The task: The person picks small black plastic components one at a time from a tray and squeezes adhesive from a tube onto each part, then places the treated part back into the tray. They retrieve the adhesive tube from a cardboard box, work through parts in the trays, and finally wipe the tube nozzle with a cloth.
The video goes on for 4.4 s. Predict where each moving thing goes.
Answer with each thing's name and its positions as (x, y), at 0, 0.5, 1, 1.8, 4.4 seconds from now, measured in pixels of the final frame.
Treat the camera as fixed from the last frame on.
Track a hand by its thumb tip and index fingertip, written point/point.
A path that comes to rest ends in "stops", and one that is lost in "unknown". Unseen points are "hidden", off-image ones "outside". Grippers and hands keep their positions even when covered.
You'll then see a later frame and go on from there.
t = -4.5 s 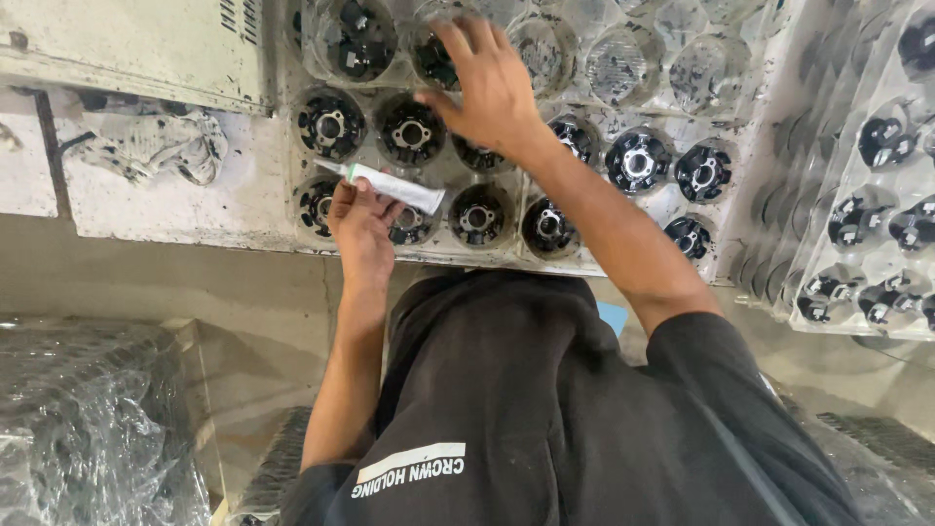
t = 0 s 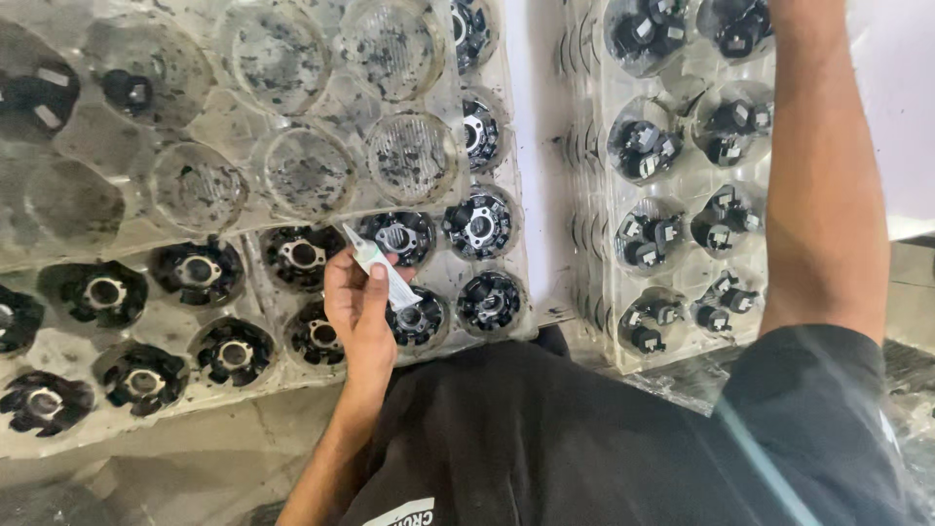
white and blue adhesive tube: (380, 272) (460, 341) (524, 383) (647, 371) (613, 270)
left hand: (377, 269)/(366, 251) (473, 351)/(455, 323) (537, 411)/(526, 381) (692, 238)/(708, 216) (233, 373)/(192, 393)

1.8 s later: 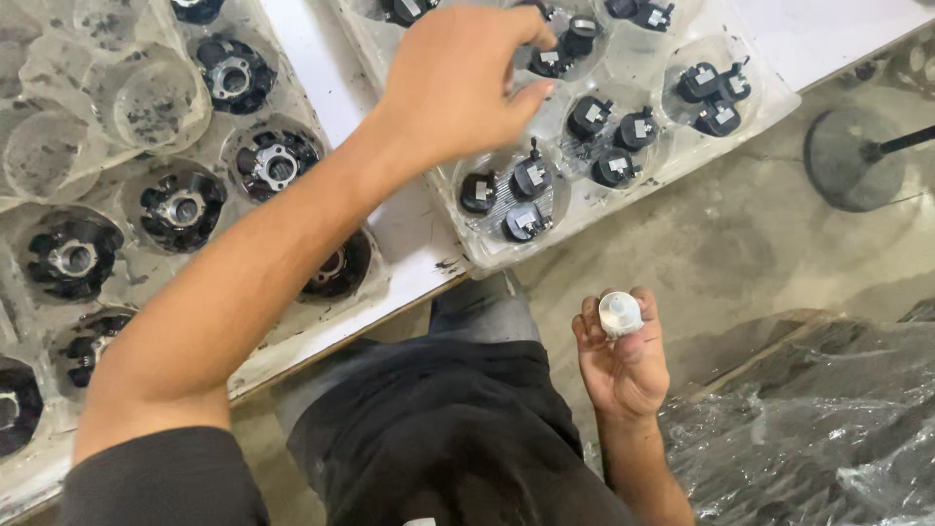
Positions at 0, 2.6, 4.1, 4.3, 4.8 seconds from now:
white and blue adhesive tube: (619, 314) (531, 216) (519, 290) (517, 289) (513, 283)
small black plastic component: hidden outside (371, 281) (372, 278) (367, 274)
left hand: (544, 93)/(539, 51) outside (392, 311)/(349, 246) (395, 307)/(349, 241) (390, 300)/(345, 239)
right hand: (636, 345)/(634, 309) (556, 235)/(555, 213) (533, 275)/(573, 298) (531, 276)/(573, 303) (541, 264)/(567, 297)

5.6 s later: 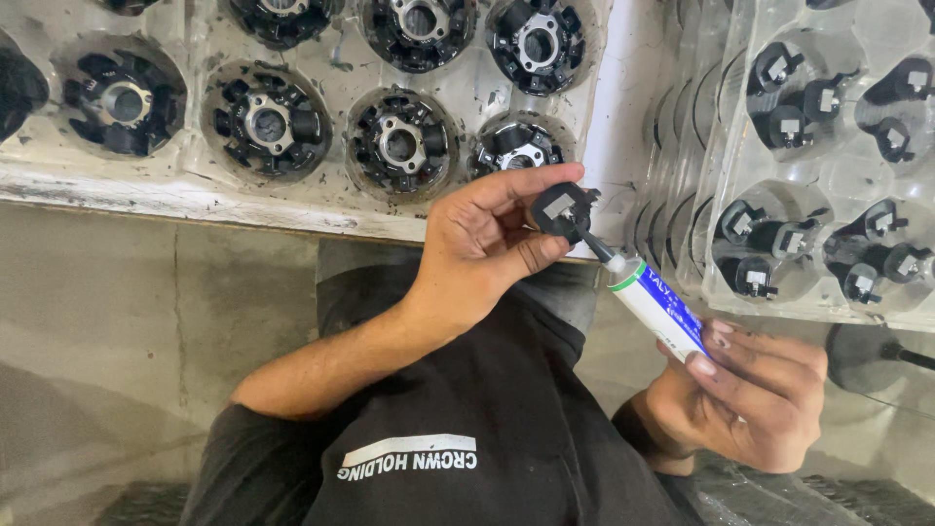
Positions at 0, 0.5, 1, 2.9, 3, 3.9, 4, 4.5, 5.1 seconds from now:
white and blue adhesive tube: (659, 308) (669, 307) (662, 299) (806, 424) (801, 424) (728, 365) (723, 375) (714, 370) (709, 361)
small black plastic component: (562, 210) (580, 236) (574, 231) hidden hidden (903, 91) (903, 91) (903, 91) hidden
small black plastic component: hidden hidden hidden outside (932, 252) (633, 247) (667, 249) (685, 259) (678, 256)
left hand: (569, 246)/(575, 176) (562, 261)/(584, 208) (559, 256)/(579, 209) unknown
right hand: (676, 311)/(703, 361) (694, 317)/(722, 360) (694, 308)/(710, 351) (802, 447)/(829, 478) (798, 447)/(824, 477) (722, 398)/(755, 403) (722, 405)/(757, 417) (714, 376)/(755, 422) (716, 361)/(749, 415)

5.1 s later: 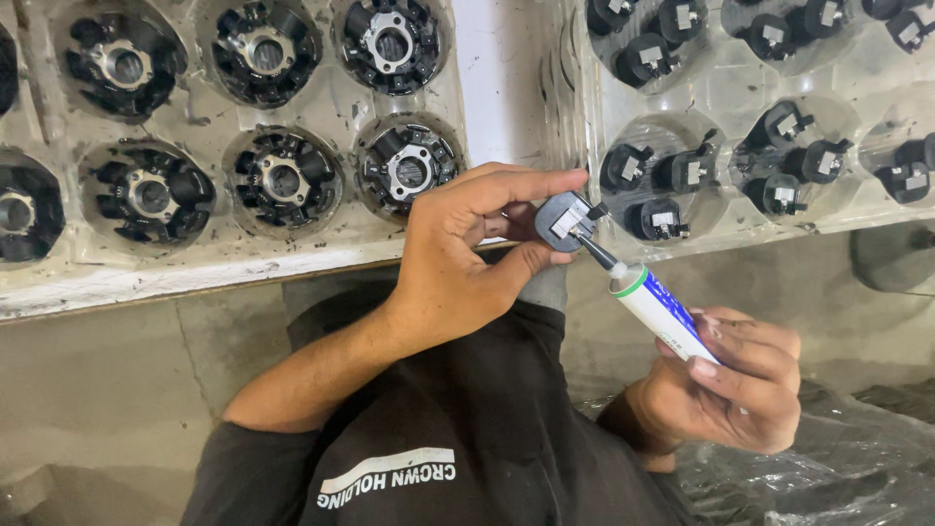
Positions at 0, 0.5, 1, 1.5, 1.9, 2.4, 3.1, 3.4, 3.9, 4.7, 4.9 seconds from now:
white and blue adhesive tube: (660, 311) (659, 313) (683, 319) (671, 312) (661, 314) (826, 388) (810, 411) (802, 412) (809, 417) (823, 421) (763, 367)
small black plastic component: (565, 221) (561, 216) (582, 236) (577, 241) (570, 242) (714, 126) hidden hidden hidden hidden (904, 116)
small black plastic component: (909, 180) (909, 180) (909, 180) (909, 180) (909, 180) (909, 180) (909, 180) hidden hidden (926, 170) (658, 220)
left hand: (551, 244)/(578, 175) (558, 244)/(573, 174) (576, 270)/(586, 207) (559, 271)/(581, 211) (547, 262)/(575, 217) (679, 175)/(709, 103) unknown
right hand: (666, 310)/(711, 357) (665, 320)/(705, 360) (690, 323)/(732, 370) (678, 320)/(716, 368) (670, 315)/(710, 366) (825, 409)/(851, 450) (815, 428)/(831, 457) (803, 436)/(825, 467) (808, 437)/(833, 464) (817, 443)/(846, 457) (760, 396)/(789, 410)

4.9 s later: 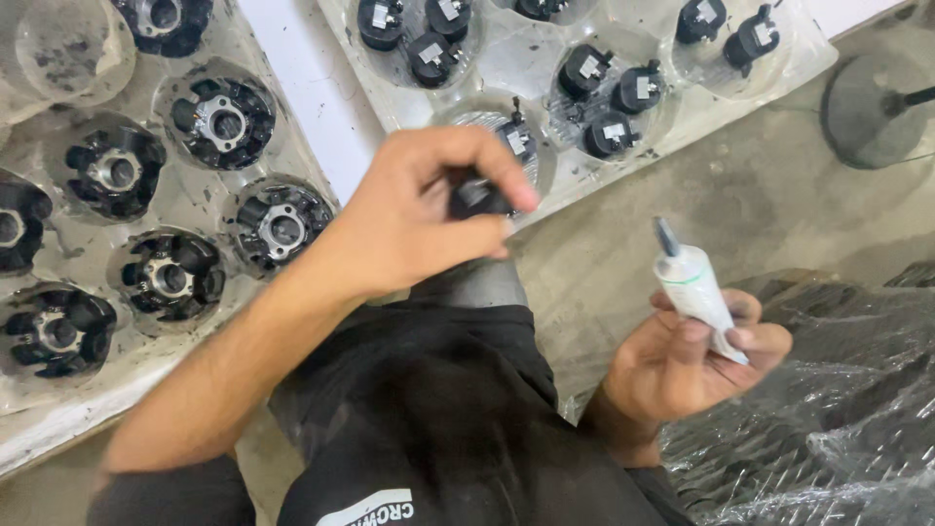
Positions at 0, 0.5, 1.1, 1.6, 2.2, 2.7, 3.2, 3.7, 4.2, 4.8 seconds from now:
white and blue adhesive tube: (697, 295) (569, 281) (524, 277) (521, 282) (524, 281) (544, 277) (527, 278) (517, 287) (827, 302) (780, 330)
small black plastic component: (479, 202) (349, 262) (320, 247) (341, 247) (342, 245) (368, 247) (382, 256) (368, 264) (610, 74) (706, 80)
left hand: (511, 221)/(523, 201) (389, 276)/(338, 212) (359, 260)/(323, 200) (381, 265)/(347, 202) (383, 267)/(343, 202) (403, 279)/(380, 214) (392, 282)/(395, 221) (360, 287)/(393, 231) (588, 101)/(623, 29) (688, 74)/(742, 57)
right hand: (699, 325)/(738, 329) (572, 303)/(621, 298) (519, 292)/(585, 303) (535, 296)/(573, 307) (540, 306)/(575, 311) (550, 287)/(599, 313) (555, 303)/(583, 307) (526, 292)/(572, 315) (820, 334)/(864, 350) (786, 351)/(819, 375)

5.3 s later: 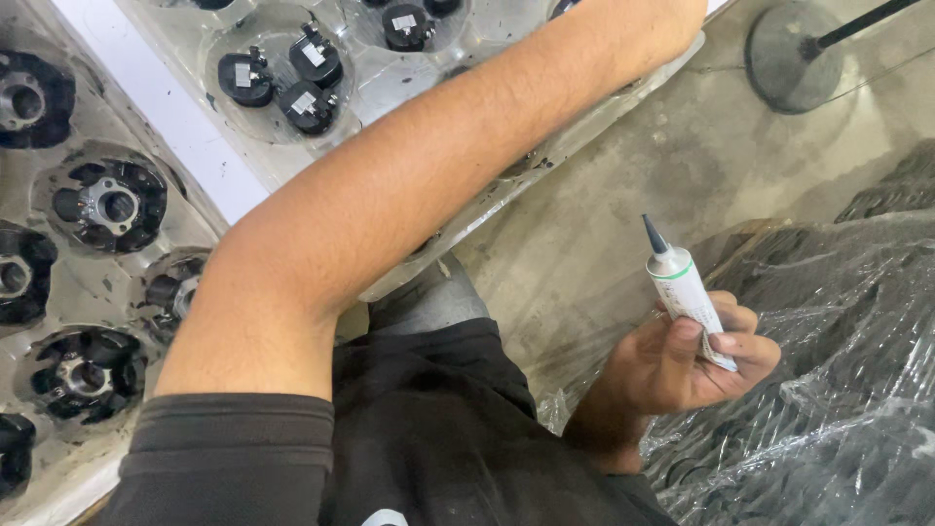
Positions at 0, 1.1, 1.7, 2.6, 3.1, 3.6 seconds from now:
white and blue adhesive tube: (685, 300) (552, 325) (538, 312) (523, 300) stops
small black plastic component: hidden (362, 290) (340, 290) (351, 273) (377, 284) (367, 288)
left hand: (649, 52)/(658, 35) (407, 298)/(382, 248) (393, 298)/(360, 231) (409, 290)/(375, 220) (407, 306)/(406, 245) (385, 307)/(405, 246)
right hand: (694, 321)/(727, 336) (581, 358)/(615, 356) (562, 322)/(592, 341) (531, 309)/(582, 335) (537, 321)/(583, 338) (528, 314)/(578, 335)

